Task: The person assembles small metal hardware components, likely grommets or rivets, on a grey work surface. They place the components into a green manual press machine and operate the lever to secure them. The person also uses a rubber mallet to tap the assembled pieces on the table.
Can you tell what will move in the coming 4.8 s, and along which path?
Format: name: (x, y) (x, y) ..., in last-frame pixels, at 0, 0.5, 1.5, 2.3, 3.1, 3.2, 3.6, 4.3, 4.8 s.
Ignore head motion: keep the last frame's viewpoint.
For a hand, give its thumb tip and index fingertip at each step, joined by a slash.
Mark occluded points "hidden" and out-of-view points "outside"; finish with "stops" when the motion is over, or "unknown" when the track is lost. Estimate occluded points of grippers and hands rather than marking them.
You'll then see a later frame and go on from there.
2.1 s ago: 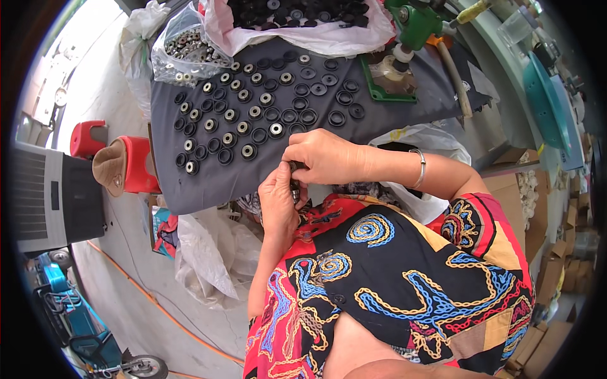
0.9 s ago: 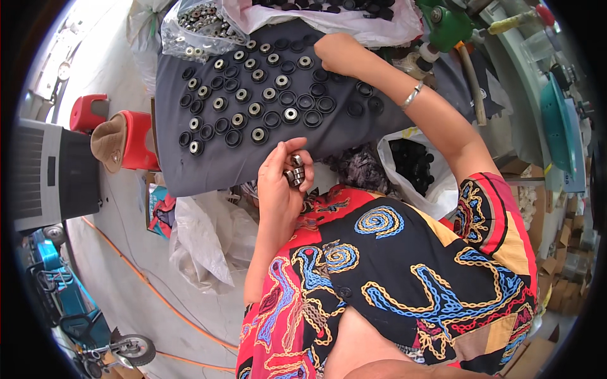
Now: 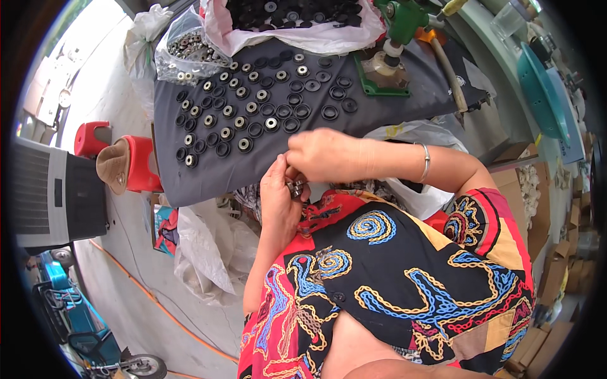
small silver bearing: hidden hidden hidden hidden hidden hidden (306, 151) (359, 103) (352, 106)
left hand: (276, 156)/(295, 155) (267, 161)/(286, 156) (269, 160)/(295, 155) (259, 159)/(285, 156) (268, 152)/(296, 148) (269, 152)/(295, 148) (301, 154)/(313, 162) (293, 159)/(307, 160) (293, 161)/(304, 160)
right hand: (301, 173)/(300, 162) (323, 86)/(316, 78) (301, 191)/(293, 181) (331, 78)/(333, 70) (300, 172)/(299, 165) (300, 183)/(295, 175) (309, 155)/(306, 151) (357, 113)/(355, 103) (358, 115)/(357, 106)

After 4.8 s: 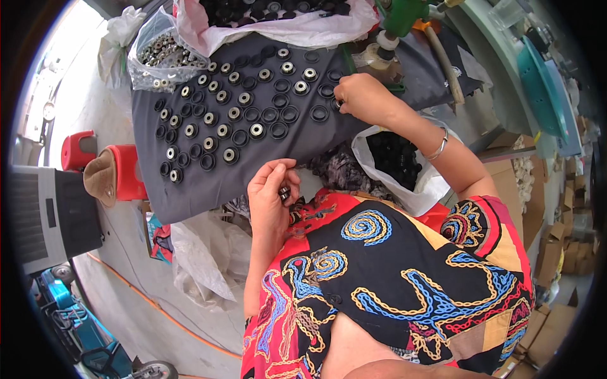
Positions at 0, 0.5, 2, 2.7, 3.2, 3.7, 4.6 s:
orange-headed rubber mallet: (440, 51) (440, 51) (429, 43) (479, 52) (441, 53) (390, 68) (368, 82)
left hand: (281, 164)/(292, 161) (267, 168)/(277, 163) outside outside (129, 201)/(131, 190) (146, 191)/(150, 186) (144, 183)/(147, 183)
right hand: (346, 109)/(344, 100) (347, 102)/(351, 92) (430, 51)/(435, 52) (457, 68)/(461, 60) (428, 89)/(425, 61) (392, 100)/(390, 57) (376, 110)/(376, 71)

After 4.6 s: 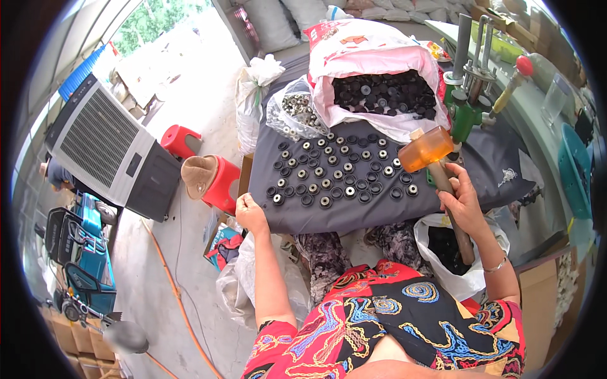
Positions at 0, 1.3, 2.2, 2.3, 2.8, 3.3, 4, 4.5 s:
orange-headed rubber mallet: (435, 169) (438, 156) (431, 175) (423, 163) (401, 167) (417, 152) (405, 138) (396, 140)
right hand: (441, 195)/(446, 165) (443, 182)/(454, 137) (439, 202)/(434, 170) (431, 192)/(426, 158) (417, 186)/(405, 159) (424, 173)/(416, 146) (412, 161)/(404, 136) (405, 153)/(398, 130)

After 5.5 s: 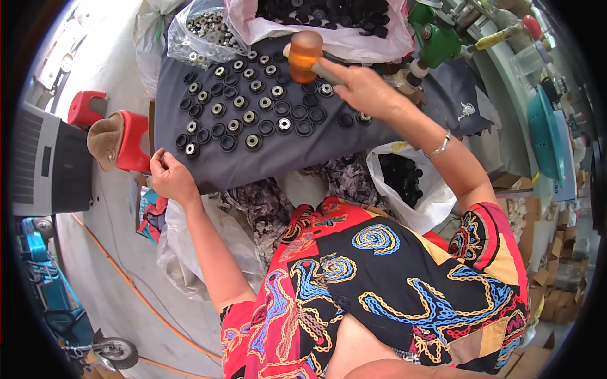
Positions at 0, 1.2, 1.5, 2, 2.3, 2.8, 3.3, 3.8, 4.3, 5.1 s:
orange-headed rubber mallet: (320, 68) (288, 45) (284, 47) (271, 37) (274, 30) (270, 43) (272, 34) (251, 49) (230, 48) (202, 72)
right hand: (340, 82)/(325, 52) (301, 61)/(283, 33) (297, 61)/(278, 35) (283, 46)/(268, 24) (284, 50)/(270, 29) (282, 56)/(264, 32) (285, 49)/(269, 25) (264, 57)/(245, 35) (248, 62)/(228, 38) (219, 78)/(197, 61)

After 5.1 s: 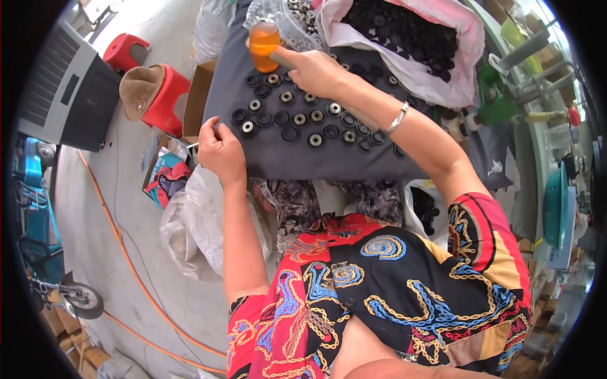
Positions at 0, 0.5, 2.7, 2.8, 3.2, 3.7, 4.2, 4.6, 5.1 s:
orange-headed rubber mallet: (279, 58) (291, 47) (267, 102) (271, 92) (305, 86) (316, 112) (327, 91) (332, 89) (342, 108)
right hand: (293, 70)/(277, 46) (304, 71)/(289, 46) (298, 123)/(270, 91) (301, 116)/(275, 82) (321, 106)/(304, 71) (342, 136)/(318, 104) (345, 113)/(329, 82) (346, 111)/(333, 80) (361, 137)/(349, 99)

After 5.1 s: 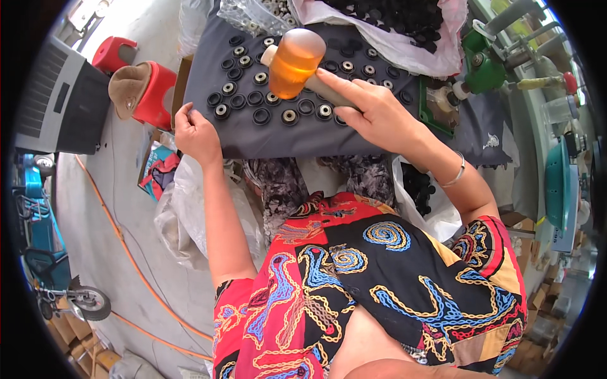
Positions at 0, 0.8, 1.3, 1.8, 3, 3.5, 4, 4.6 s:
orange-headed rubber mallet: (315, 81) (330, 81) (343, 71) (318, 67) (370, 40) (403, 63) (365, 99) (338, 108)
right hand: (339, 110)/(321, 70) (347, 103)/(333, 67) (358, 92)/(348, 57) (334, 87)/(318, 57) (378, 62)/(374, 28) (409, 92)/(409, 56) (381, 134)/(375, 91) (359, 135)/(340, 101)

